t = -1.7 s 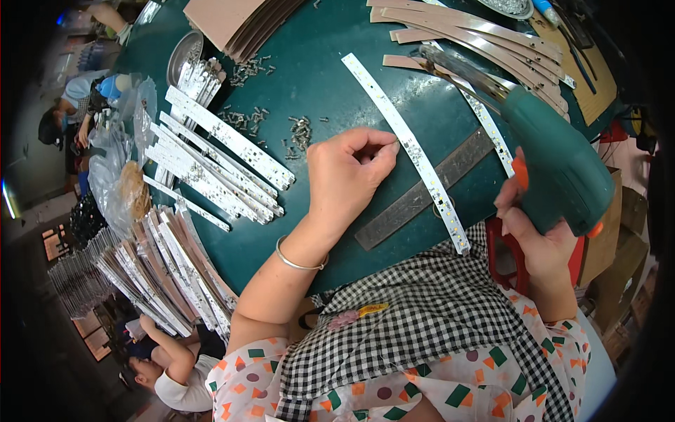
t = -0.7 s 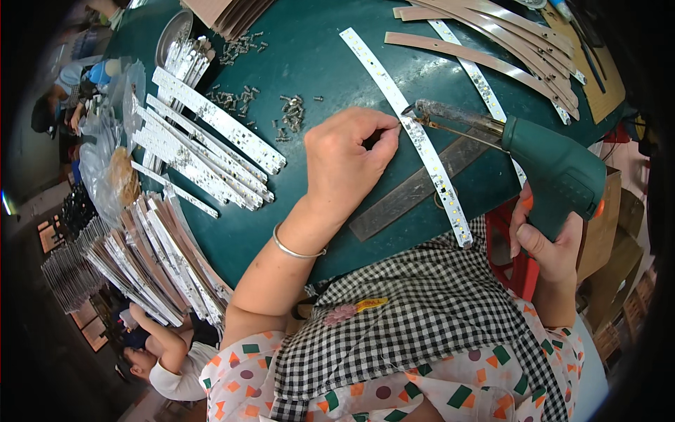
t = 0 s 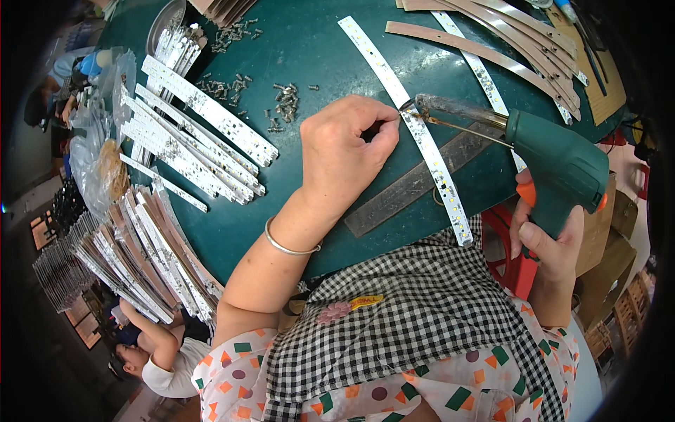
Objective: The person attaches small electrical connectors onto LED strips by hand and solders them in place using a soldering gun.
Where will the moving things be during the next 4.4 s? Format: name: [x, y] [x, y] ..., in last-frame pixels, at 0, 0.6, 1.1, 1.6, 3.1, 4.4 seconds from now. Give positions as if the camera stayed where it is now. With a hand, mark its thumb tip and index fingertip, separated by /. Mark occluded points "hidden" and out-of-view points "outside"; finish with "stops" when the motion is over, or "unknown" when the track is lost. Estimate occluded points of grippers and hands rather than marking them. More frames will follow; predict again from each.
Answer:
green soldering gun: [548, 153] [584, 146] [538, 135] [617, 117] [544, 149] [488, 131]
white LED strip: [417, 127] [417, 127] [417, 125] [330, 88] hidden hidden
white LED strip: [489, 89] [489, 89] [489, 89] [498, 71] [423, 122] [423, 122]
small metal connector: [402, 115] [401, 115] [399, 114] [304, 96] hidden hidden
left hand: [388, 119]/[391, 112] [389, 119]/[390, 112] [419, 203]/[438, 179] [402, 252]/[398, 235] [307, 88]/[304, 80] [436, 195]/[432, 162]
right hand: [522, 229]/[527, 176] [545, 214]/[556, 146] [512, 171]/[552, 130] [561, 165]/[592, 115] [485, 199]/[512, 163] [447, 200]/[463, 146]

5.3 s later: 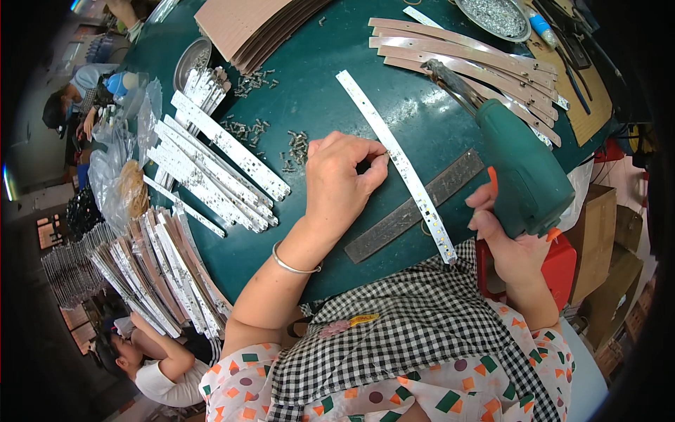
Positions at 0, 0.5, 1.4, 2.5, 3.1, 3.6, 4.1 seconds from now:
green soldering gun: [517, 160] [524, 177] [517, 192] [589, 155] [547, 95] [537, 94] [565, 110]
white LED strip: [402, 164] [402, 164] [402, 164] [402, 164] [398, 157] [211, 161] hidden
left hand: [380, 158]/[378, 152] [380, 159]/[382, 153] [382, 161]/[385, 155] [385, 163]/[386, 153] [440, 261]/[456, 242] [284, 208]/[299, 189] [251, 204]/[264, 184]
right hand: [477, 216]/[491, 167] [498, 239]/[508, 182] [495, 257]/[497, 212] [551, 209]/[563, 150] [546, 131]/[561, 94] [554, 125]/[553, 89] [536, 158]/[548, 120]

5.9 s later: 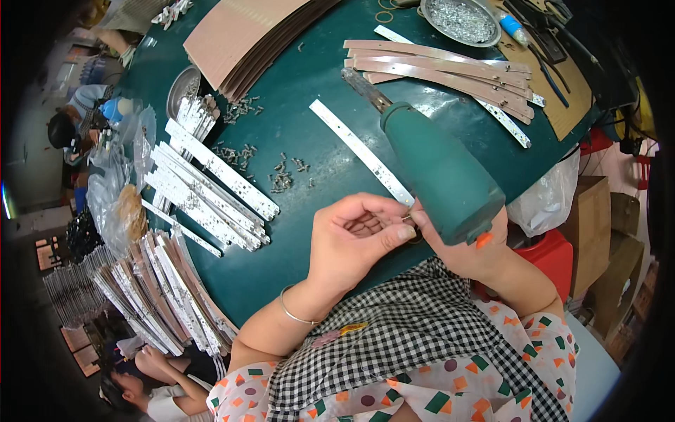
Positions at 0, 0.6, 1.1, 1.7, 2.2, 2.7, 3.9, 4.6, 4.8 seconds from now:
green soldering gun: [435, 167] [479, 155] [483, 165] [491, 171] [493, 178] [509, 188] [499, 191] [511, 179] [531, 160]
small metal connector: [407, 218] [372, 172] [372, 170] [374, 170] [376, 168] stops
left hand: [406, 226]/[400, 207] [364, 177]/[362, 169] [365, 174]/[364, 166] [368, 173]/[367, 166] [367, 172]/[369, 164] stops
right hand: [414, 223]/[425, 165] [453, 209]/[458, 189] [458, 217]/[464, 196] [462, 230]/[472, 197] [467, 236]/[473, 209] [486, 255]/[491, 202] [479, 255]/[479, 221] [493, 246]/[493, 200] [510, 235]/[505, 182]

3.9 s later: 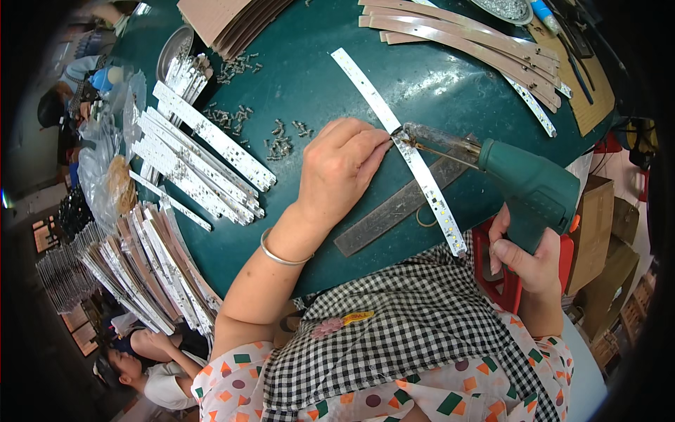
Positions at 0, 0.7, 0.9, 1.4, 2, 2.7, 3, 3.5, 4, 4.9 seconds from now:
green soldering gun: [522, 179] [536, 168] [560, 153] [608, 139] [543, 67] [566, 102] [521, 132] [486, 188] [505, 147] [450, 125]
white LED strip: [407, 149] [407, 149] [407, 149] [407, 149] [355, 134] [177, 171] hidden hidden hidden hidden
white LED strip: hidden hidden hidden hidden hidden [469, 63] [429, 108] [408, 140] [404, 144] [404, 144]
white LED strip: hidden hidden hidden hidden hidden [477, 51] [432, 103] [435, 114] stops
small metal connector: hidden hidden hidden hidden hidden hidden hidden hidden [397, 163] [419, 188]
left hand: [381, 145]/[383, 136] [383, 145]/[385, 136] [383, 144]/[385, 135] [378, 157]/[377, 139] [422, 260]/[434, 242] [236, 212]/[246, 194] [235, 217]/[245, 201] [312, 134]/[309, 128] [382, 163]/[387, 153] [399, 199]/[401, 188]
right hand: [494, 246]/[497, 209] [512, 239]/[514, 189] [532, 230]/[528, 170] [566, 188]/[575, 127] [547, 98]/[558, 63] [548, 147]/[558, 119] [492, 184]/[505, 159] [459, 232]/[473, 200] [462, 206]/[477, 175] [423, 201]/[439, 159]

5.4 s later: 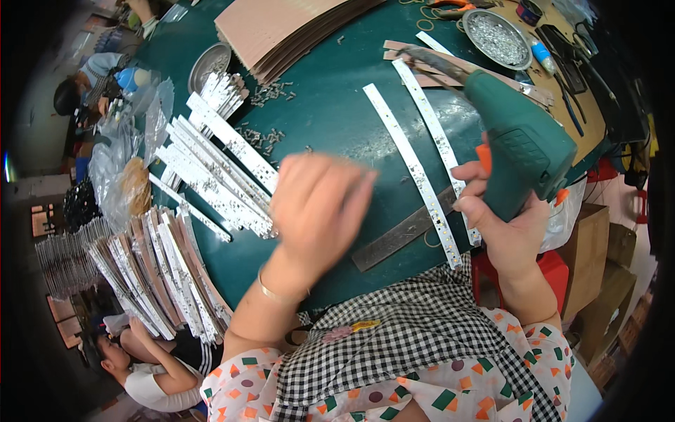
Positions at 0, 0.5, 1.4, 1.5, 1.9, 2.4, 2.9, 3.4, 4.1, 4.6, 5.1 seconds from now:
green soldering gun: [515, 135] [539, 146] [558, 150] [553, 149] [566, 157] [569, 154] [560, 156] [551, 155] [543, 155] [492, 161] [489, 163]
small metal connector: hidden hidden hidden hidden hidden hidden hidden hidden hidden [427, 207] [447, 218]
left hand: [363, 178]/[361, 168] [316, 165]/[316, 155] [327, 71]/[331, 57] [338, 94]/[343, 81] [326, 82]/[342, 74] [315, 157]/[313, 141] [326, 168]/[327, 165] [335, 170]/[337, 165] [360, 177]/[361, 172] [414, 212]/[418, 204] [437, 224]/[437, 212]
right hand: [460, 206]/[479, 142] [488, 207]/[511, 153] [509, 203]/[526, 163] [506, 203]/[526, 156] [517, 203]/[540, 157] [519, 202]/[540, 156] [512, 205]/[533, 157] [503, 209]/[522, 158] [499, 209]/[516, 159] [462, 218]/[474, 188] [450, 224]/[466, 200]

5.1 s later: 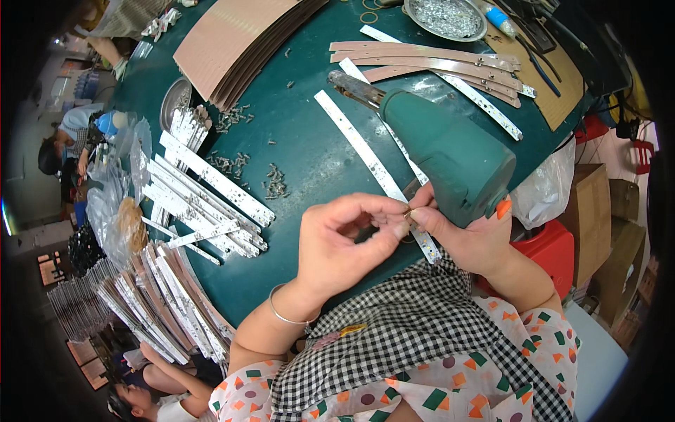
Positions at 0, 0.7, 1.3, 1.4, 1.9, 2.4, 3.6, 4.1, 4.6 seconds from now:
green soldering gun: [445, 148] [436, 148] [498, 160] [499, 160] [504, 172] [490, 181] [502, 167] [525, 145] [510, 140]
small metal connector: [408, 214] [383, 184] [367, 166] [368, 166] [369, 165] [370, 164] [370, 164] [371, 166] hidden
left hand: [398, 223]/[397, 210] [386, 208]/[383, 201] [359, 172]/[355, 165] [359, 172]/[357, 165] [358, 171]/[360, 164] [361, 171]/[361, 166] [360, 173]/[361, 165] [274, 145]/[271, 135] [369, 186]/[362, 178]
right hand: [413, 220]/[426, 192] [415, 212]/[425, 186] [468, 225]/[475, 194] [469, 226]/[476, 192] [485, 242]/[489, 188] [476, 245]/[476, 200] [488, 238]/[487, 185] [508, 221]/[501, 162] [477, 212]/[479, 155]

